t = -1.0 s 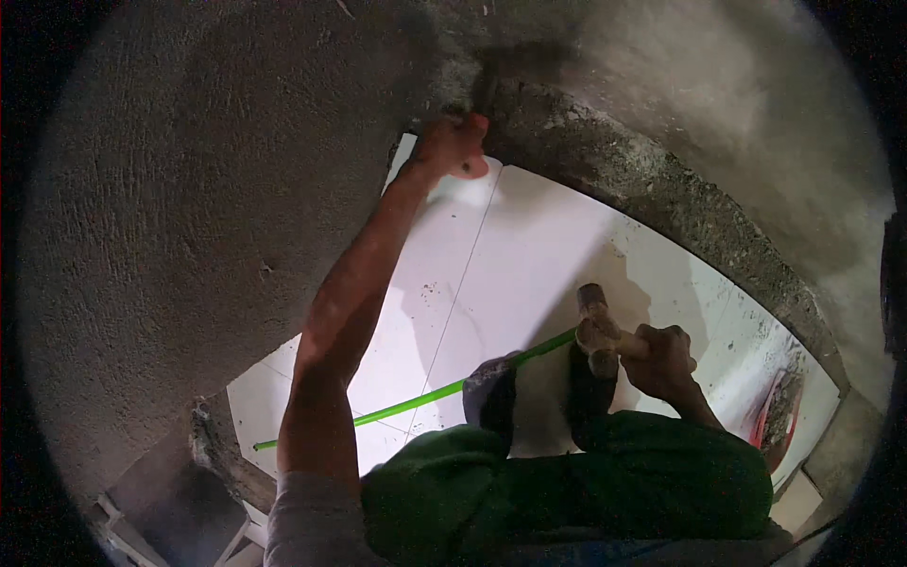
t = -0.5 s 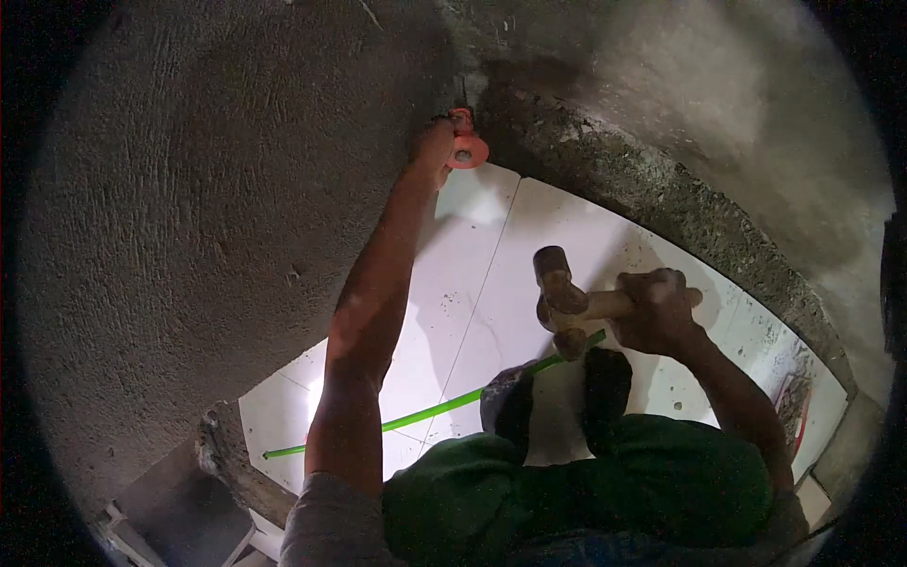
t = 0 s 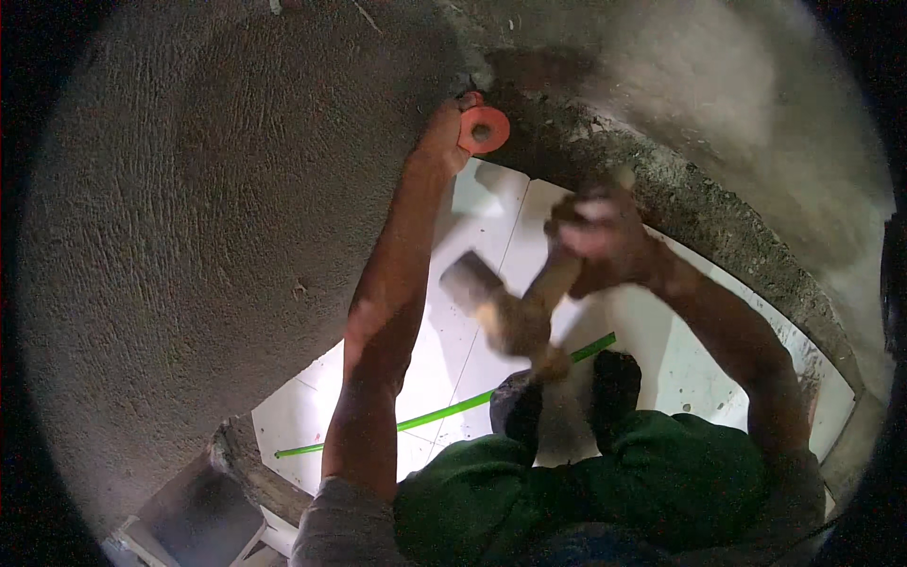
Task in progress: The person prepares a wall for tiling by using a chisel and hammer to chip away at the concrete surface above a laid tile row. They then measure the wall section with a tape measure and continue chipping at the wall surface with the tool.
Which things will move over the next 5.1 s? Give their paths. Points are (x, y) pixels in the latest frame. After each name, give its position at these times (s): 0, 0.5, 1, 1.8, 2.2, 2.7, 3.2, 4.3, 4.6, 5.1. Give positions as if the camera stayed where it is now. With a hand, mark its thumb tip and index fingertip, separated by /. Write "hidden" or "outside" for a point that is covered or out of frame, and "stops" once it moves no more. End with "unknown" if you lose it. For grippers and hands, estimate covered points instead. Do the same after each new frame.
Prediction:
chisel with orange hand guard: (479, 120) (481, 99) (450, 103) (488, 123) (497, 127) (503, 124) (498, 151) (498, 141) (475, 143) (508, 159)
ball-peen hammer with wooden handle: (536, 301) (513, 152) (473, 175) (529, 185) (566, 223) (535, 179) (540, 248) (507, 286) (500, 226) (515, 317)
left hand: (465, 100)/(474, 99) (449, 83)/(468, 87) (409, 93)/(425, 97) (469, 110)/(483, 116) (488, 108)/(494, 109) (501, 114)/(509, 120) (490, 135)/(501, 135) (491, 124)/(503, 125) (469, 117)/(480, 121) (510, 134)/(517, 142)
right hand: (569, 273)/(553, 233) (549, 185)/(555, 159) (533, 185)/(548, 166) (565, 207)/(571, 195) (603, 239)/(609, 236) (579, 199)/(583, 183) (575, 263)/(588, 250) (549, 266)/(535, 248) (544, 212)/(538, 195) (558, 309)/(558, 288)

